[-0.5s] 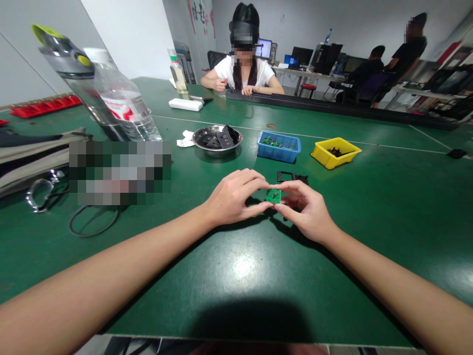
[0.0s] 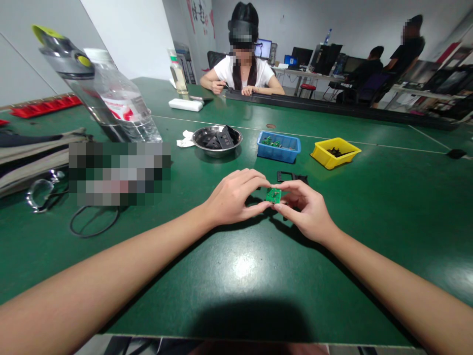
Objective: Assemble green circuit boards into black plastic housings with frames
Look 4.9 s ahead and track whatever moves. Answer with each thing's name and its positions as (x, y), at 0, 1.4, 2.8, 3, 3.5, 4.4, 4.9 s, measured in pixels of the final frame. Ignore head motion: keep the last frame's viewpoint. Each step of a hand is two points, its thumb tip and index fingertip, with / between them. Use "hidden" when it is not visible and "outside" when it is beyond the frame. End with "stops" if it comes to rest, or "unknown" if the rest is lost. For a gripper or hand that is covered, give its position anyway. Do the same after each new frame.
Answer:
left hand: (271, 204)/(271, 189) (272, 204)/(269, 189) (269, 205)/(269, 194) (268, 204)/(268, 194) (267, 200)/(264, 191) (271, 205)/(265, 195) (273, 214)/(271, 196)
right hand: (274, 208)/(277, 191) (277, 208)/(279, 193) (275, 205)/(276, 192) (274, 206)/(274, 191) (275, 203)/(273, 189) (277, 200)/(273, 187) (276, 198)/(276, 188)

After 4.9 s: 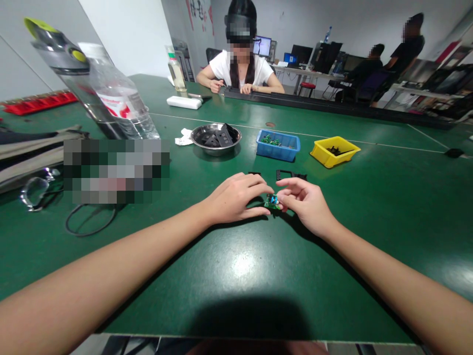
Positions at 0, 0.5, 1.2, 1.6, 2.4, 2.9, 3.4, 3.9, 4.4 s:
green circuit board: (272, 202) (270, 194) (273, 194) (278, 188) (273, 186) stops
black rectangular frame: (285, 175) (285, 175) (285, 175) (285, 175) (285, 175) (286, 178) (281, 171) (269, 190) (270, 198)
left hand: (272, 213)/(270, 195) (270, 204)/(265, 191) (264, 204)/(262, 179) (251, 189)/(251, 179) (251, 190)/(249, 183) (251, 190)/(249, 182) (259, 192)/(260, 170) (267, 191)/(257, 200) (269, 215)/(267, 189)
right hand: (275, 196)/(275, 187) (273, 205)/(271, 186) (272, 202)/(270, 191) (277, 196)/(274, 184) (282, 192)/(274, 178) (289, 182)/(287, 184) (291, 180)/(287, 184) (273, 199)/(273, 200) (276, 192)/(286, 209)

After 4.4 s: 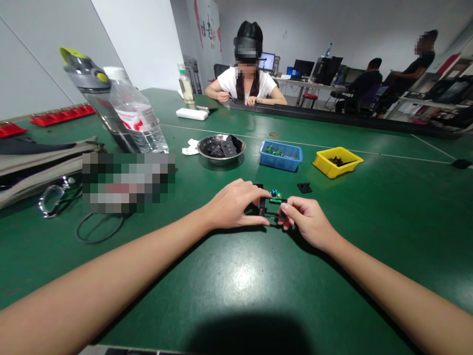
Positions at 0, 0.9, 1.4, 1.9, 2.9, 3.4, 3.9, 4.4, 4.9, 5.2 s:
black rectangular frame: (273, 211) (271, 209) (274, 211) (275, 211) (276, 209) (276, 208) (276, 208) (276, 207) (281, 203) (280, 206)
left hand: (272, 226)/(270, 200) (266, 220)/(264, 208) (267, 212)/(260, 214) (267, 221)/(267, 203) (268, 219)/(266, 202) (266, 219)/(267, 203) (266, 218)/(266, 205) (265, 217)/(265, 203) (262, 214)/(262, 210) (263, 214)/(265, 204)
right hand: (279, 204)/(289, 220) (276, 220)/(274, 203) (280, 210)/(281, 219) (281, 208)/(278, 206) (278, 220)/(275, 199) (280, 220)/(277, 199) (281, 219)/(276, 199) (281, 218)/(277, 198) stops

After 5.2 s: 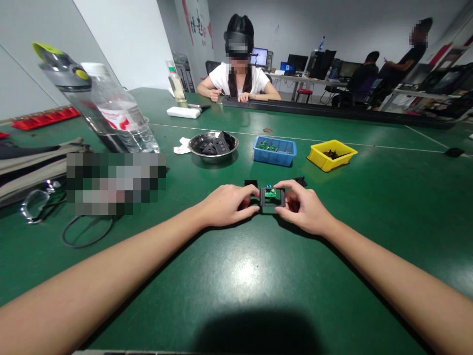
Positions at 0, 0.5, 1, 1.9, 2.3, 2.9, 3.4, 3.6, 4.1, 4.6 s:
green circuit board: (271, 191) (271, 191) (271, 191) (263, 189) (264, 184) (262, 190) stops
black rectangular frame: (273, 201) (271, 203) (281, 186) (278, 194) stops
black square cover plate: (301, 181) (301, 181) (301, 181) (301, 181) (301, 181) (301, 181) (298, 183) (301, 185) (294, 184) (269, 203)
left hand: (257, 210)/(259, 201) (260, 211)/(261, 192) (255, 197)/(255, 179) (245, 194)/(254, 186) (250, 199)/(261, 180) (254, 202)/(261, 194) (254, 202)/(262, 192) (253, 202)/(263, 189) (252, 199)/(258, 180) (270, 215)/(272, 195)
right hand: (277, 211)/(273, 191) (276, 212)/(273, 192) (283, 198)/(285, 184) (281, 202)/(282, 192) (283, 197)/(279, 184) (276, 208)/(265, 188) (296, 187)/(290, 176) (298, 187)/(292, 183) (291, 185)/(291, 182) (276, 198)/(276, 194)

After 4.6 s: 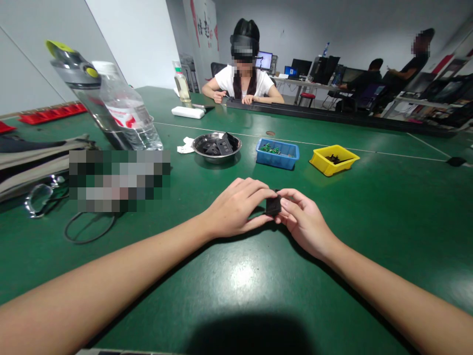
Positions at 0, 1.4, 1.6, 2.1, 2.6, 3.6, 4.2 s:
left hand: (272, 218)/(275, 198) (264, 216)/(268, 205) (264, 217)/(266, 205) (267, 215)/(266, 211) (268, 215)/(262, 213) stops
right hand: (279, 201)/(279, 197) (267, 223)/(269, 202) (267, 224)/(269, 203) (269, 223)/(272, 202) stops

